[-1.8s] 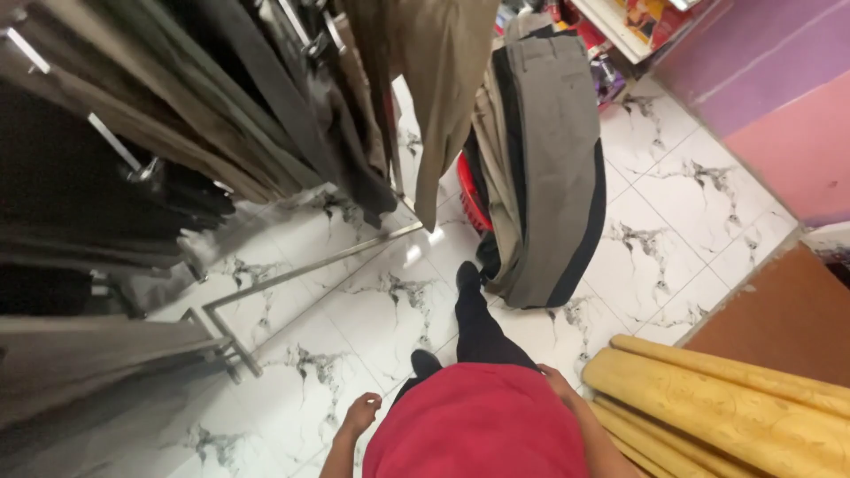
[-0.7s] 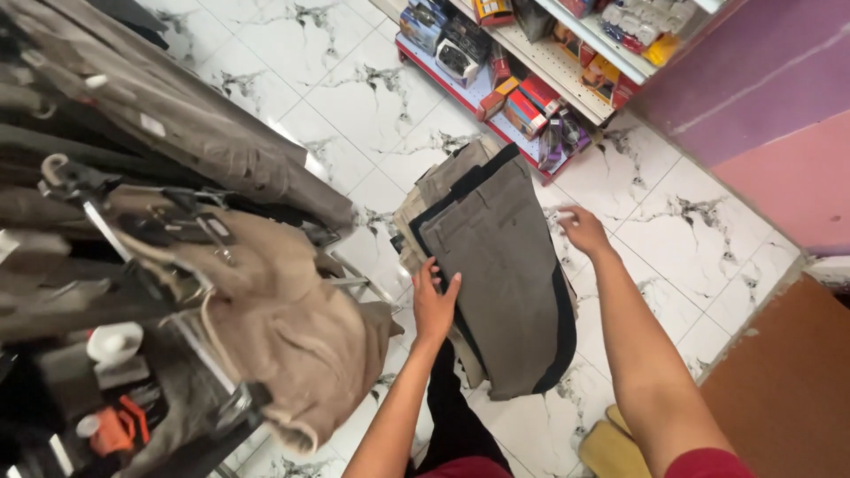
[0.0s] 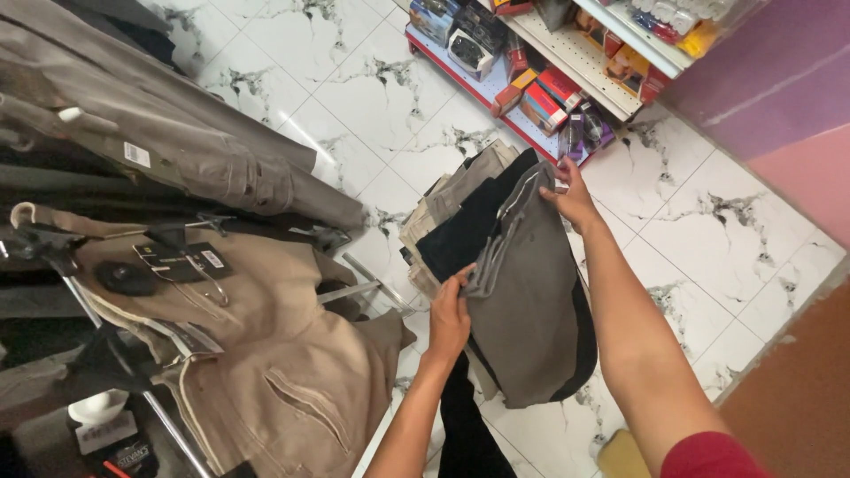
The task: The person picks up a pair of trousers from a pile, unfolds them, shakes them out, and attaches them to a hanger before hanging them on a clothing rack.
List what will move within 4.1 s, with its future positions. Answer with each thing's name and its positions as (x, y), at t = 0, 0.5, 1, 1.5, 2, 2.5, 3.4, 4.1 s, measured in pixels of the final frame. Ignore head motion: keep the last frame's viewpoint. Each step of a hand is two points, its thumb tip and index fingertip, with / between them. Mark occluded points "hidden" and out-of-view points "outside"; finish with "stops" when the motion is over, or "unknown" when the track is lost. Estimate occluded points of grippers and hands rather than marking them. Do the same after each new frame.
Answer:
gray trousers: (526, 292) (537, 300) (539, 327) (521, 290) (522, 265) (507, 253) (523, 268) (544, 335)
left hand: (462, 295)/(470, 287) (512, 334)/(491, 289) (491, 363)/(512, 364) (474, 273)/(457, 261) (424, 265)/(447, 258) (453, 264)/(448, 261) (428, 261)/(443, 263) (480, 384)/(529, 380)
right hand: (539, 190)/(565, 157) (597, 234)/(608, 217) (626, 322)/(618, 303) (633, 242)/(648, 220) (456, 293)/(464, 264) (510, 268)/(517, 264) (461, 281)/(454, 270) (604, 314)/(659, 259)

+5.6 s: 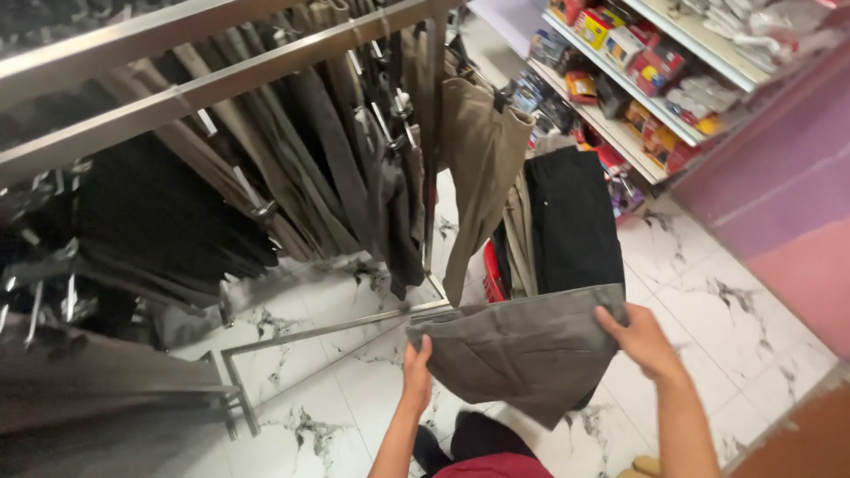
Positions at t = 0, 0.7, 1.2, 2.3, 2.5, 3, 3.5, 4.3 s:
gray trousers: (521, 352) (466, 416) (393, 323) (353, 383) (314, 334) (385, 425) (350, 369) (372, 423)
left hand: (425, 336)/(428, 326) (371, 431)/(384, 412) (329, 296)/(316, 291) (295, 364)/(292, 352) (256, 317)/(259, 300) (321, 461)/(321, 454) (288, 351)/(281, 342) (299, 403)/(296, 387)
right hand: (597, 309)/(600, 324) (559, 397)/(543, 382) (459, 251)/(457, 248) (445, 319)/(435, 315) (431, 270)/(420, 270) (475, 409)/(474, 396) (432, 306)/(440, 305) (459, 363)/(452, 355)

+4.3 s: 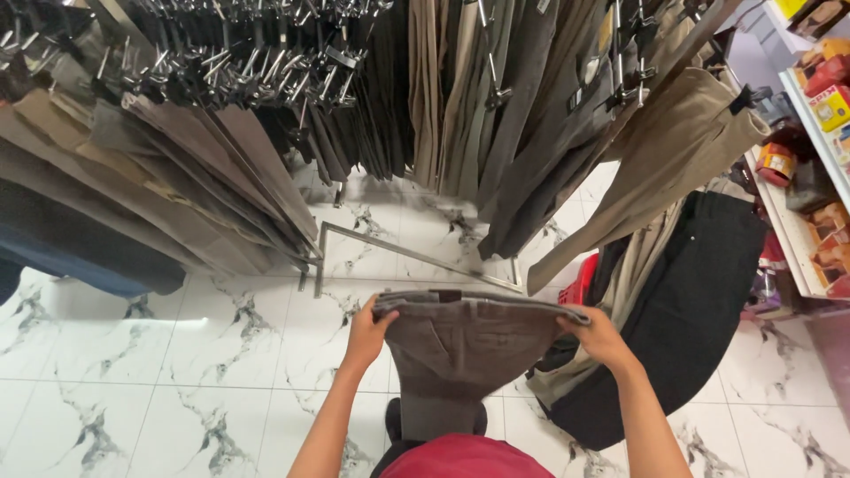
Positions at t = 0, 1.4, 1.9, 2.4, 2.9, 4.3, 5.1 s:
gray trousers: (458, 348) (454, 282) (485, 346) (470, 267) (439, 291) (449, 335) (465, 310)
left hand: (398, 310)/(393, 295) (366, 247)/(350, 230) (440, 262)/(479, 252) (459, 264)/(463, 255) (378, 241)/(380, 233) (383, 320)/(384, 309) (374, 259)/(376, 257)
right hand: (555, 320)/(547, 311) (547, 260)/(547, 248) (481, 277)/(476, 270) (544, 279)/(555, 252) (543, 292)/(557, 259) (546, 352)/(534, 336) (569, 280)/(568, 271)

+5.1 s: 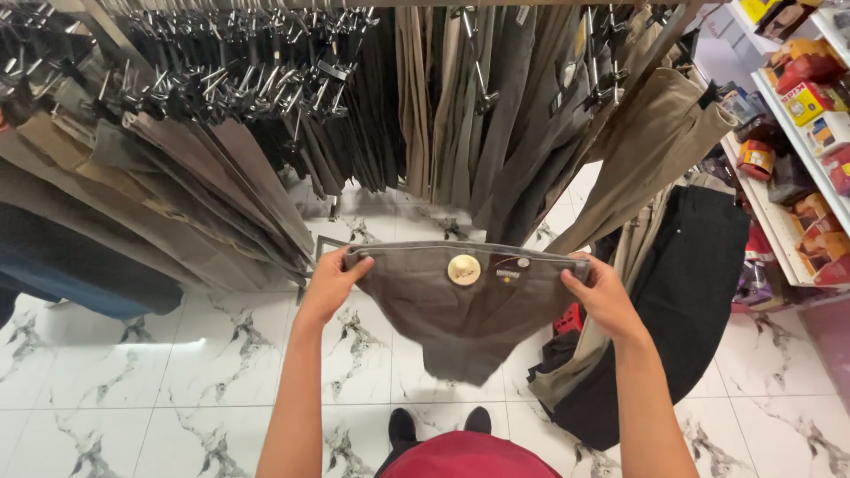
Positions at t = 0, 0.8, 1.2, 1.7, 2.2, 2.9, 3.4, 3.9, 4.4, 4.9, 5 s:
gray trousers: (462, 305) (472, 297) (457, 296) (456, 304) (453, 303) (459, 301) (455, 307) (455, 286) (465, 293) stops
left hand: (372, 260)/(374, 258) (449, 268)/(445, 257) (368, 258)/(364, 253) (373, 264)/(372, 256) (379, 259)/(377, 253) (368, 256)/(368, 252) (378, 254)/(378, 251) (396, 256)/(395, 254) (424, 266)/(424, 261) (383, 256)/(381, 252) (405, 260)/(404, 254)
right hand: (561, 273)/(560, 264) (505, 278)/(510, 260) (567, 282)/(571, 265) (568, 271)/(572, 254) (558, 276)/(561, 260) (568, 277)/(571, 261) (569, 272)/(571, 258) (554, 274)/(557, 258) (531, 270)/(534, 253) (567, 268)/(569, 253) (556, 267)/(561, 252)

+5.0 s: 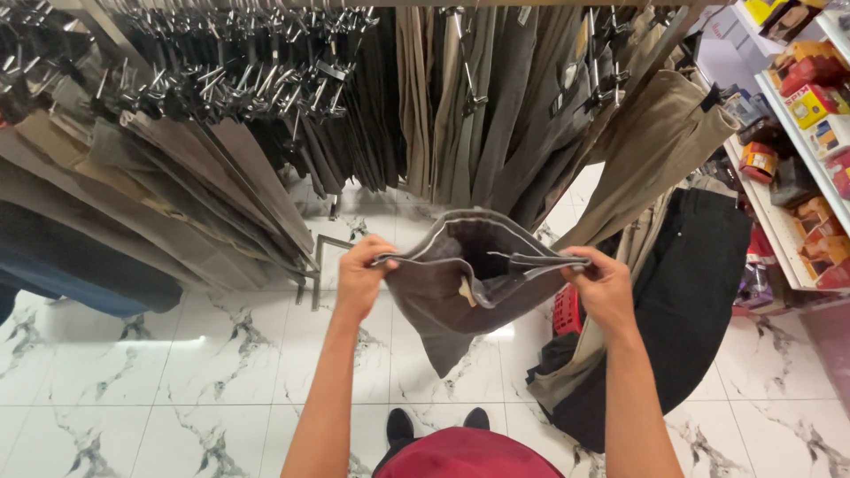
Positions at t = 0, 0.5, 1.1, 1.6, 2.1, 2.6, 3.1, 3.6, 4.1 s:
gray trousers: (462, 295) (473, 291) (460, 334) (455, 317) (484, 317) (481, 324) (486, 306) (458, 308) (469, 292)
left hand: (402, 260)/(401, 254) (384, 259)/(384, 254) (381, 309)/(381, 299) (362, 281)/(357, 276) (475, 322)/(477, 264) (480, 289)/(497, 280) (466, 288)/(455, 263) (422, 271)/(423, 251) (425, 273)/(425, 255)
right hand: (554, 269)/(559, 253) (587, 272)/(589, 258) (579, 314)/(572, 307) (572, 299)/(570, 281) (499, 289)/(498, 274) (516, 327)/(515, 295) (524, 303)/(521, 296) (507, 318)/(512, 319) (508, 298)/(510, 294)

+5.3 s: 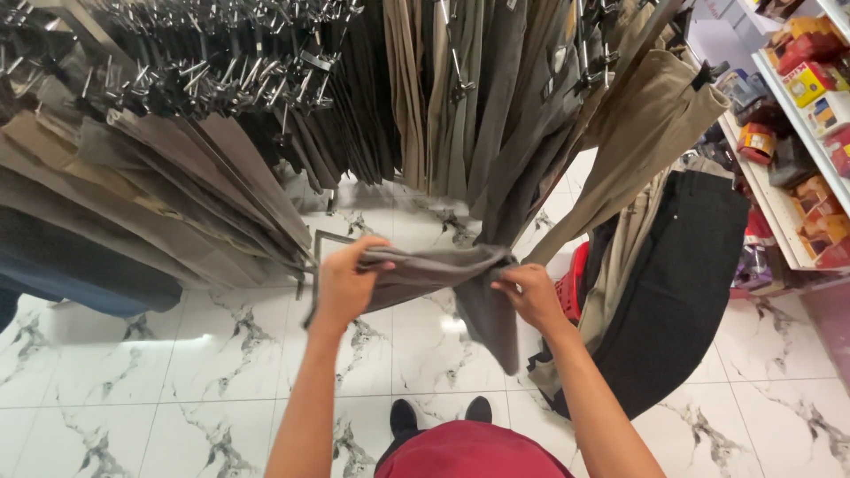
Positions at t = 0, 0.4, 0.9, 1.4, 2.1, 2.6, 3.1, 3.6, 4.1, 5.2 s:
gray trousers: (445, 276) (431, 283) (408, 269) (393, 261) (375, 256) (390, 273) (378, 261) (339, 285) (371, 277) (378, 263)
left hand: (399, 263)/(395, 250) (346, 234)/(338, 225) (335, 216)/(330, 206) (288, 219)/(282, 211) (209, 188)/(192, 187) (215, 232)/(213, 217) (173, 220)/(157, 207) (86, 246)/(59, 234) (141, 248)/(133, 241) (159, 258)/(147, 254)
right hand: (490, 285)/(496, 284) (533, 290)/(538, 281) (524, 298)/(527, 292) (561, 264)/(564, 259) (550, 300)/(574, 296) (580, 265)/(579, 261) (574, 284)/(576, 275) (588, 291)/(595, 290) (627, 269)/(625, 266) (647, 283)/(652, 288)

